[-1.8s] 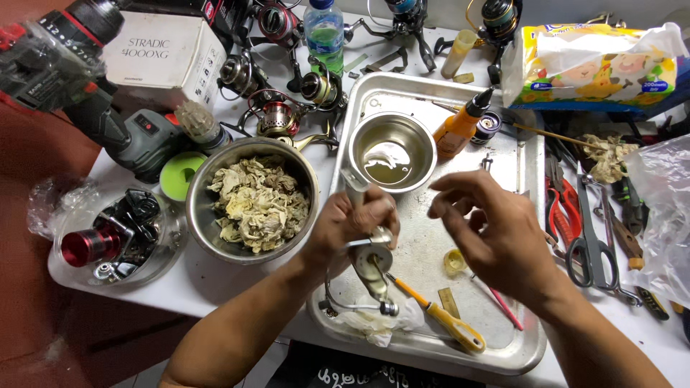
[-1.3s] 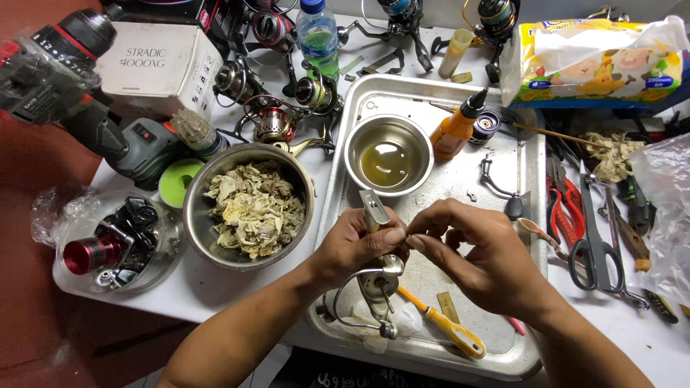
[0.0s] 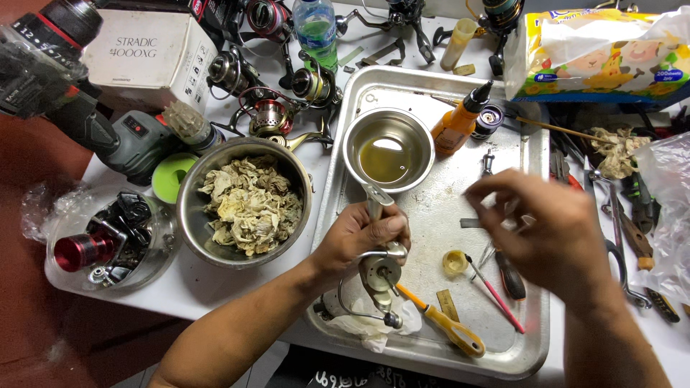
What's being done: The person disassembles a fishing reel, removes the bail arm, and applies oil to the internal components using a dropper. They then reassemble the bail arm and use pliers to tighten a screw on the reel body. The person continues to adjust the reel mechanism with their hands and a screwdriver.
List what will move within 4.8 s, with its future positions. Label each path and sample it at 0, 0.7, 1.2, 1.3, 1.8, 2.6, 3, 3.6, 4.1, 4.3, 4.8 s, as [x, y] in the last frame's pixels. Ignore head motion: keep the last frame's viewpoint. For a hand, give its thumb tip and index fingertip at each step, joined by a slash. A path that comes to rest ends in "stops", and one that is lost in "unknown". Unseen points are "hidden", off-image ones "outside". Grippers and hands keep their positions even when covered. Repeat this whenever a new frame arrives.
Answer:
silver spinning reel body with bail arm: [379, 267] [379, 259] [326, 241] [313, 237] [318, 239] [322, 240] [323, 242] [344, 246] [388, 273] [388, 282] [389, 294]
small dark screw: [471, 192] [471, 192] [471, 192] [471, 192] [471, 192] [471, 192] [470, 197] [465, 194] [445, 231] [436, 249] [431, 259]
left hand: [402, 225]/[402, 237] [396, 212]/[405, 220] [331, 184]/[341, 192] [313, 178]/[329, 186] [319, 180]/[333, 186] [324, 182]/[341, 189] [325, 183]/[341, 192] [352, 192]/[367, 201] [418, 236]/[430, 218] [421, 244]/[437, 242] [422, 262]/[430, 254]
right hand: [474, 206]/[473, 197] [480, 194]/[493, 186] [485, 195]/[497, 188] [489, 197]/[498, 189] [479, 195]/[489, 189] [484, 203]/[484, 193] [473, 197]/[484, 190] [471, 203]/[484, 196] [450, 238]/[459, 232] [443, 247]/[452, 248] [439, 261]/[446, 257]

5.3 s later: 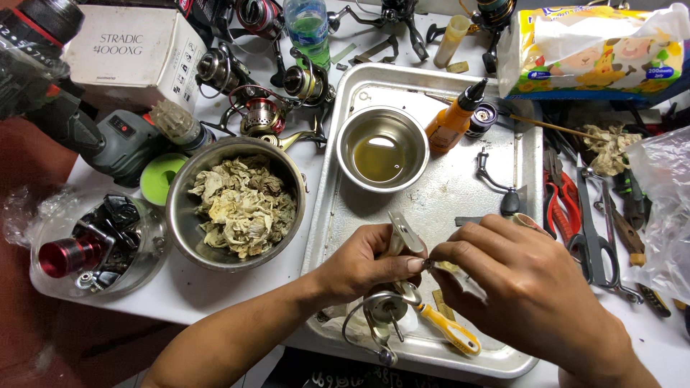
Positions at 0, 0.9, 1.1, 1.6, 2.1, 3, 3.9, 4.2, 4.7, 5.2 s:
silver spinning reel body with bail arm: [386, 300] [379, 281] [379, 280] [387, 286] [382, 293] [384, 294] [386, 295] stops
small dark screw: [428, 263] [419, 238] [429, 236] hidden hidden hidden hidden hidden hidden hidden
left hand: [419, 267]/[420, 263] [410, 237]/[413, 245] [404, 221]/[420, 248] [419, 232]/[431, 259] [420, 237]/[401, 262] [420, 235]/[411, 258] [420, 257]/[413, 259] [417, 268]/[415, 277] [412, 282]/[416, 303] [410, 282]/[412, 306]
right hand: [433, 267]/[436, 260] [425, 244]/[431, 237] [431, 244]/[438, 235] [406, 291]/[404, 276] [384, 289]/[390, 281] [388, 290]/[396, 285] [390, 290]/[403, 291] [390, 284]/[386, 281] [395, 275]/[392, 273] [387, 275]/[388, 271]

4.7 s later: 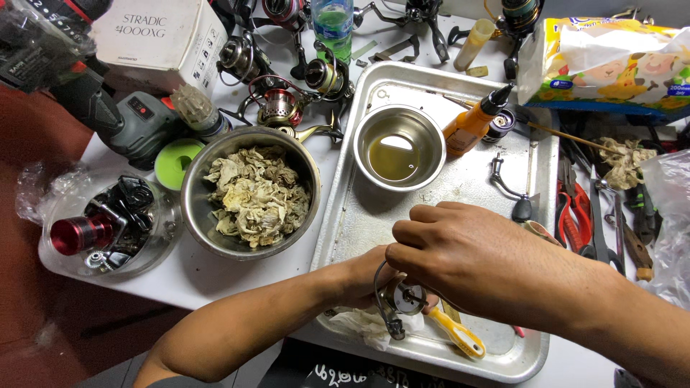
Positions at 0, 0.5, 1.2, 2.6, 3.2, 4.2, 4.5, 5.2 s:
silver spinning reel body with bail arm: [403, 295] [403, 297] [403, 292] [383, 243] [395, 250] stops
yellow-handled screwdriver: [448, 325] [448, 325] [448, 325] [450, 322] [578, 251] [511, 267] [509, 266] [505, 273]
left hand: [427, 282]/[430, 303] [425, 282]/[427, 306] [431, 268]/[430, 290] [383, 190]/[410, 214] [408, 207]/[411, 222] [417, 212]/[418, 219] [417, 214]/[421, 219] [414, 210]/[410, 214]
right hand: [413, 274]/[411, 271] [405, 273]/[407, 269] [406, 265]/[410, 261] [460, 343]/[476, 335] [604, 281]/[619, 233] [513, 280]/[527, 252] [510, 284]/[519, 255] [525, 311]/[551, 264]

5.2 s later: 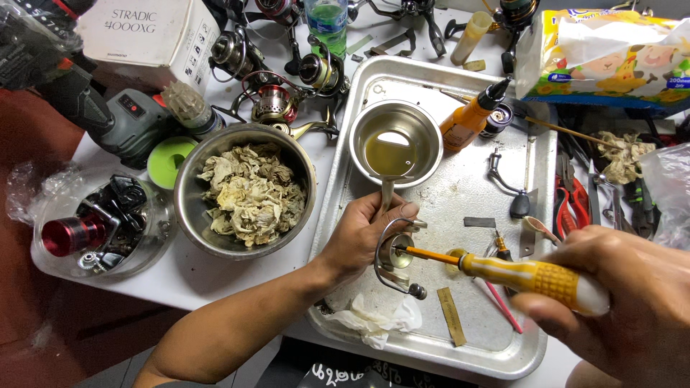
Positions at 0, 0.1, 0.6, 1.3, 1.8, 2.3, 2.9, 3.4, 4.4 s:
silver spinning reel body with bail arm: [397, 249] [397, 249] [396, 248] [396, 249] [398, 250] [395, 246] [393, 244] [387, 255] [394, 275]
yellow-handled screwdriver: [503, 272] [503, 271] [502, 268] [503, 269] [508, 274] [503, 262] [501, 261] [567, 242] [539, 257]
left hand: [411, 207]/[407, 212] [411, 208]/[410, 214] [411, 208]/[407, 214] [413, 209]/[405, 218] [416, 213]/[410, 222] [413, 210]/[409, 216] [412, 207]/[405, 218] [409, 205]/[419, 234] [411, 210]/[423, 259]
right hand: [524, 310]/[550, 262] [526, 327]/[565, 278] [544, 293]/[575, 282] [521, 296]/[565, 274] [528, 292]/[578, 290] [505, 287]/[569, 277] [496, 275]/[563, 271] [677, 310]/[632, 240] [417, 276]/[411, 269]

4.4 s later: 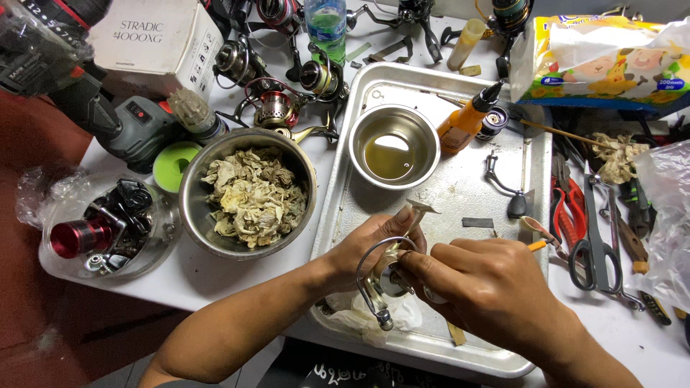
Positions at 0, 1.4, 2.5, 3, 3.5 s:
silver spinning reel body with bail arm: [392, 272] [415, 229] [387, 231] stops
yellow-handled screwdriver: [528, 248] [537, 250] [577, 307] [527, 310] [518, 304]
left hand: [408, 208]/[421, 256] [408, 255]/[390, 208] [379, 235]/[378, 238] [382, 237]/[385, 243] [384, 234]/[385, 243]
right hand: [414, 271]/[408, 265] [480, 258]/[488, 222] outside/[654, 323] [592, 351]/[590, 324] [573, 358]/[572, 308]

